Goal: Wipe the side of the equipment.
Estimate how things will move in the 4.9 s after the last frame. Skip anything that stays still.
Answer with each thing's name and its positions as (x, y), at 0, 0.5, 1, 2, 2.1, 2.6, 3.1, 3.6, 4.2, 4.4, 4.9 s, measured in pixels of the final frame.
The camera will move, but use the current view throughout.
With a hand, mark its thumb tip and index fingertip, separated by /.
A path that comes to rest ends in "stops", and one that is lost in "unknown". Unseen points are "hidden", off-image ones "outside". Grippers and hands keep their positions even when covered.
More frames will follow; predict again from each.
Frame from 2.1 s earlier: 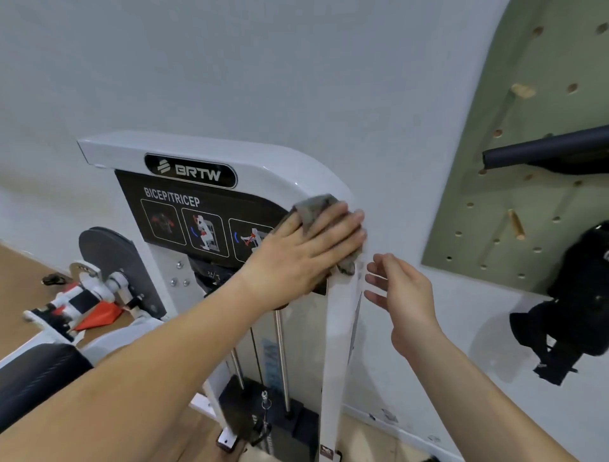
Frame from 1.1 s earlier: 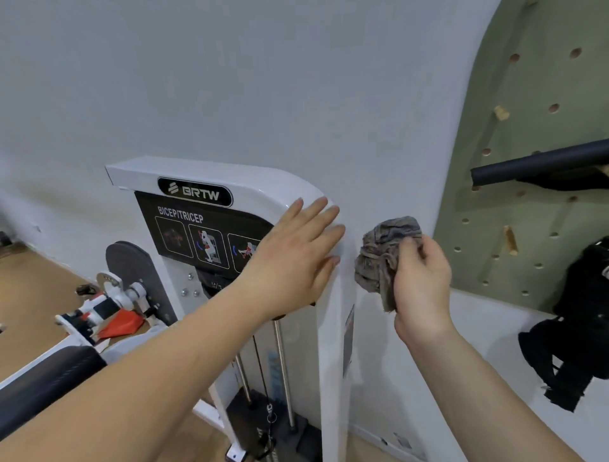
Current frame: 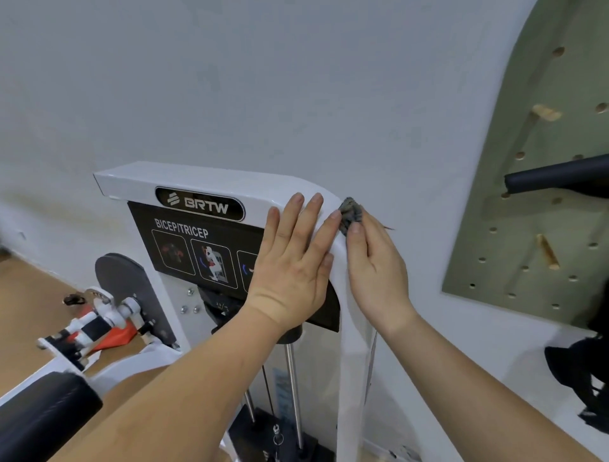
grey cleaning cloth: (349, 213) (381, 257) (387, 291) (377, 352) (375, 359) (376, 369) (373, 389) (368, 412) (367, 441) (361, 457) (365, 453)
left hand: (325, 246)/(330, 209) (327, 258)/(325, 214) (343, 364)/(344, 349) (335, 428)/(342, 411) (337, 428)/(343, 413) (361, 437)/(336, 401) outside/(340, 426) outside/(337, 442) outside outside outside
right hand: (362, 223)/(350, 202) (382, 274)/(376, 254) (386, 311)/(381, 289) (376, 372)/(376, 349) (374, 381)/(375, 357) (374, 387)/(376, 361) (372, 410)/(367, 383) (363, 439)/(364, 408) outside/(369, 432) outside/(355, 443) outside/(362, 446)

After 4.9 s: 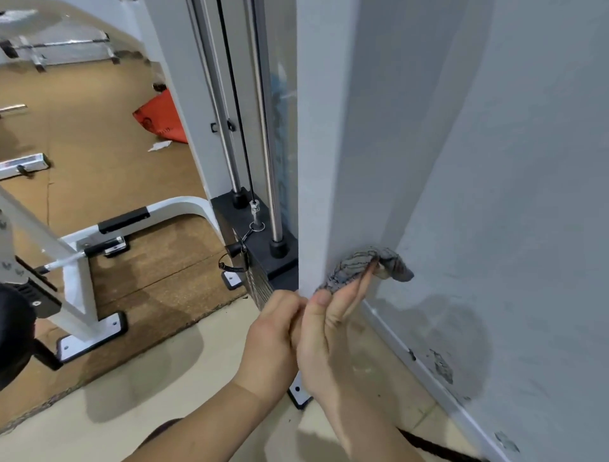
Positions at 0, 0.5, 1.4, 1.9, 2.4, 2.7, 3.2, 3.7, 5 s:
grey cleaning cloth: (366, 264) (365, 279) (350, 331) (342, 352) (342, 353) (342, 365) (334, 372) (327, 382) (299, 394)
left hand: (313, 311)/(314, 319) (308, 329)/(302, 298) (303, 353)/(299, 326) (303, 355)/(302, 336) (305, 367)/(310, 352) (305, 375)/(307, 351) (296, 396)/(301, 353) (298, 394)/(301, 353) (296, 401)/(298, 371)
right hand: (326, 293)/(368, 259) (336, 297)/(370, 267) (324, 342)/(345, 328) (327, 356)/(341, 348) (333, 357)/(340, 350) (334, 364)/(340, 360) (325, 378)/(327, 371) (318, 385)/(317, 376) (325, 411)/(329, 401)

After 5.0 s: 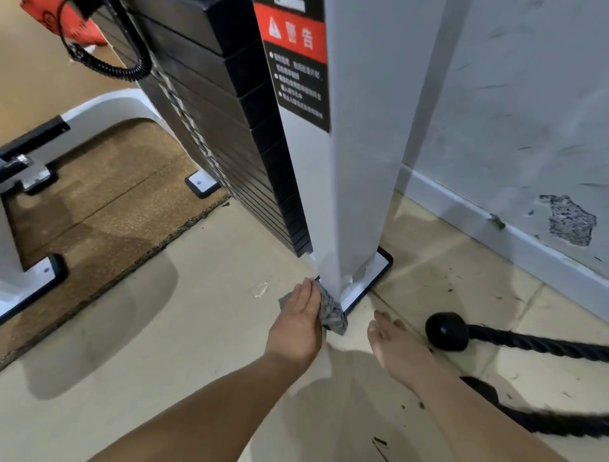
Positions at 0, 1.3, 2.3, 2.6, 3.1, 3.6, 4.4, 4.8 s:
grey cleaning cloth: (326, 311) (417, 284) (375, 264) (380, 252) (375, 253) (376, 252) (413, 230) outside
left hand: (323, 320)/(318, 279) (387, 320)/(402, 296) (352, 322)/(362, 286) (359, 324)/(368, 288) (351, 325)/(364, 288) (350, 327)/(360, 290) (425, 290)/(450, 248) unknown
right hand: (371, 327)/(374, 312) (431, 258)/(429, 272) (381, 261)/(374, 262) (375, 228)/(379, 222) (377, 260)/(360, 245) (382, 251)/(367, 245) (414, 203)/(405, 194) outside

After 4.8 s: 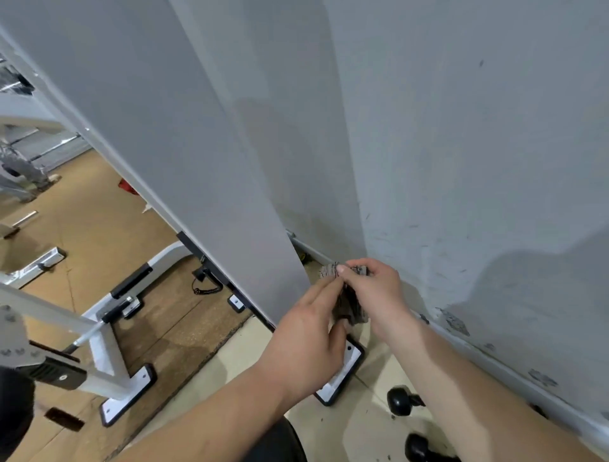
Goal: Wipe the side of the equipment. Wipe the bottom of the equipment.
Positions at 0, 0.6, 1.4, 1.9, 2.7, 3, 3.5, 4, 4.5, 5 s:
grey cleaning cloth: (346, 291) (268, 3) hidden hidden hidden hidden hidden hidden hidden outside
left hand: (339, 319)/(347, 273) outside unknown
right hand: (337, 268)/(341, 267) outside unknown

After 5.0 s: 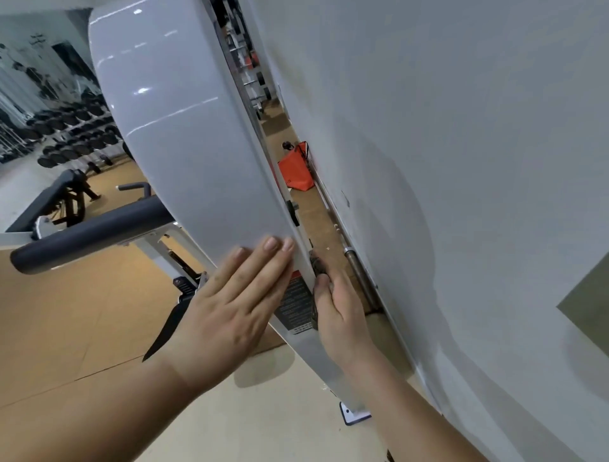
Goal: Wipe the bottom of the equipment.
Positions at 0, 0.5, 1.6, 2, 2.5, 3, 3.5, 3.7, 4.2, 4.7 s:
grey cleaning cloth: (317, 276) (318, 310) (322, 329) (330, 339) (335, 352) (333, 346) (341, 355) (344, 356) (345, 366) (349, 370)
left hand: (262, 296)/(285, 257) (303, 317)/(299, 303) (307, 333)/(290, 314) (329, 366)/(292, 330) (335, 389)/(310, 349) (328, 387)/(319, 343) (333, 396)/(328, 350) (332, 394)/(331, 352) (332, 403)/(335, 363) (343, 407)/(341, 373)
right hand: (322, 273)/(313, 249) (324, 289)/(316, 268) (328, 307)/(322, 285) (334, 318)/(328, 298) (338, 323)/(331, 305) (338, 326)/(332, 303) (347, 341)/(342, 320) (349, 335)/(340, 323) (352, 347)/(345, 336) (356, 352)/(347, 341)

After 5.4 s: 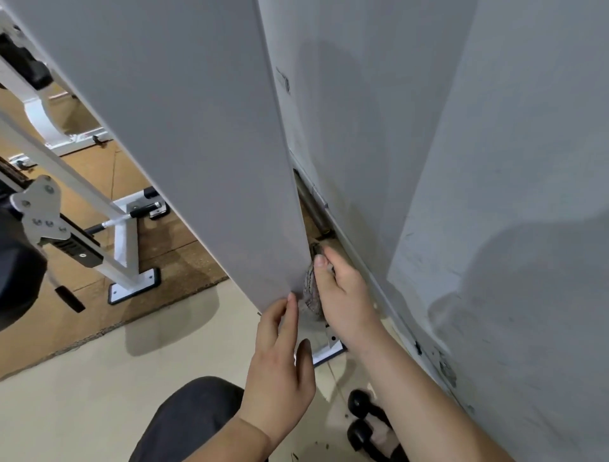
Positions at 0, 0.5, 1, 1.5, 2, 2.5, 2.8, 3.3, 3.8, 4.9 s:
grey cleaning cloth: (312, 288) (313, 317) (321, 340) (324, 339) (327, 348) (329, 347) (340, 373) (330, 356) (291, 320) outside
left hand: (305, 346)/(293, 293) (312, 347)/(293, 320) (307, 349)/(301, 339) (308, 347)/(317, 351) (311, 354)/(319, 363) (306, 355)/(313, 366) (311, 358)/(316, 367) (318, 348)/(324, 338) (266, 316)/(272, 317) outside
right hand: (320, 257)/(305, 251) (322, 300)/(310, 292) (327, 320)/(320, 327) (329, 334)/(331, 323) (333, 344)/(331, 330) (330, 331)/(323, 327) (331, 351)/(330, 361) (326, 331)/(320, 342) (325, 250)/(315, 269) outside

